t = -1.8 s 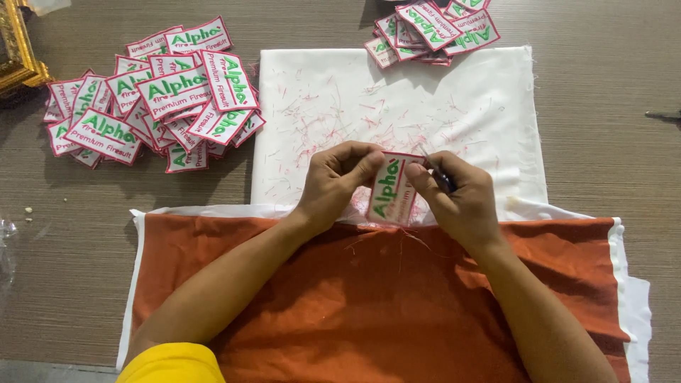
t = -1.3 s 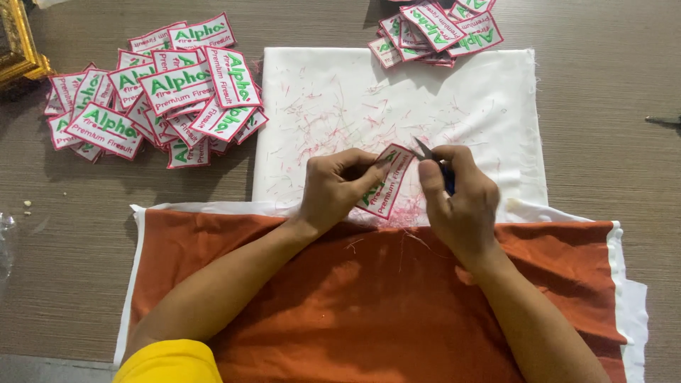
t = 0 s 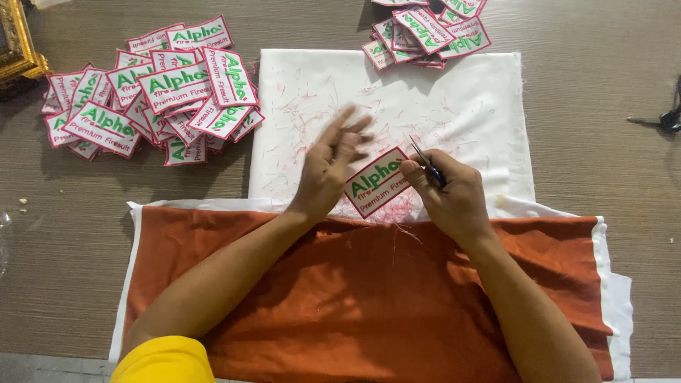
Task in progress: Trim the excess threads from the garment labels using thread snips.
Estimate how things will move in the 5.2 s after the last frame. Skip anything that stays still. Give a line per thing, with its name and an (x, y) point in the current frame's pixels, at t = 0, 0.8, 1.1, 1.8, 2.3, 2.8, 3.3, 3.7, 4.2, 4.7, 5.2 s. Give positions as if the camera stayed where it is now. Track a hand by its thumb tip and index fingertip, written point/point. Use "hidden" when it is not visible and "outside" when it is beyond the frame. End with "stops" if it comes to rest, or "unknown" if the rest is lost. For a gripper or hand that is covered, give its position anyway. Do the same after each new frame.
black thread snips: (430, 168) (426, 160) (421, 165) (406, 165) (401, 166) (409, 167) (423, 158) (417, 172) (428, 164) (405, 161) (409, 163)
red-edged Alpha garment label: (378, 182) (381, 154) (369, 146) (371, 140) (374, 147) (378, 143) (383, 145) (379, 144) (392, 172) stops
left hand: (354, 135)/(354, 105) (371, 148)/(372, 139) (365, 143)/(367, 136) (373, 159)/(372, 142) (379, 164)/(381, 149) (379, 166)/(377, 139) (384, 168)/(380, 132) (385, 169)/(379, 136) (391, 173)/(389, 148) (378, 155)/(380, 143) (378, 154)/(381, 143)
right hand: (408, 162)/(407, 168) (384, 177)/(412, 169) (386, 186)/(409, 176) (394, 165)/(414, 160) (390, 167)/(413, 164) (392, 167)/(412, 165) (412, 149)/(417, 161) (392, 172)/(396, 178) (404, 155)/(403, 159) (391, 163)/(411, 161) (394, 163)/(417, 161)

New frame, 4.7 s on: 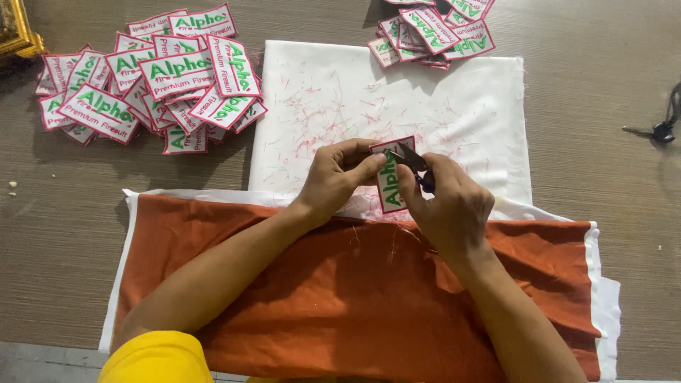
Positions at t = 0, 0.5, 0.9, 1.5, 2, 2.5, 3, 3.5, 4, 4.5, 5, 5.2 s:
black thread snips: (414, 164) (418, 165) (416, 166) (416, 171) (443, 138) (429, 158) (417, 166) (409, 170) (414, 172) (434, 165) (435, 147) (437, 147)
red-edged Alpha garment label: (395, 176) (394, 173) (393, 173) (393, 179) (394, 177) (388, 154) (387, 153) (383, 152) (274, 72) (229, 72) (185, 73) (185, 73)
left hand: (387, 156)/(388, 144) (387, 156)/(390, 144) (386, 157)/(392, 151) (383, 158)/(390, 154) (381, 158)/(389, 153) (384, 165)/(386, 141) (384, 162)/(384, 146) (379, 160)/(378, 144) (260, 78)/(248, 30) (268, 37)/(251, 5) outside (379, 8)/outside
right hand: (401, 165)/(420, 163) (403, 165)/(426, 164) (399, 166)/(418, 166) (398, 167)/(414, 173) (443, 146)/(436, 161) (407, 155)/(405, 181) (394, 183)/(391, 172) (399, 193)/(386, 165) (398, 189)/(389, 175) (409, 168)/(409, 193) (436, 119)/(426, 153) (439, 120)/(428, 153)

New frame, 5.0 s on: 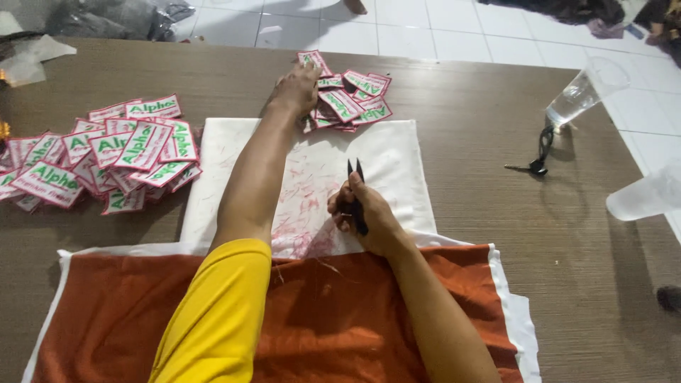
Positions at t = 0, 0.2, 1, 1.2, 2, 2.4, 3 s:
black thread snips: (356, 194) (358, 194) (364, 181) (361, 183) (358, 197) (357, 200) (368, 196)
red-edged Alpha garment label: (313, 63) (310, 71) (332, 213) (329, 209) (325, 231) (316, 222) (325, 215)
left hand: (313, 86)/(323, 72) (314, 98)/(308, 92) (314, 216)/(327, 217) (327, 202)/(317, 172) (335, 223)/(338, 217) (321, 204)/(327, 196) (327, 200)/(333, 190)
right hand: (353, 173)/(350, 199) (355, 173)/(353, 199) (337, 194)/(347, 184) (325, 194)/(337, 163) (344, 198)/(346, 193) (341, 200)/(357, 194) (360, 192)/(365, 198)

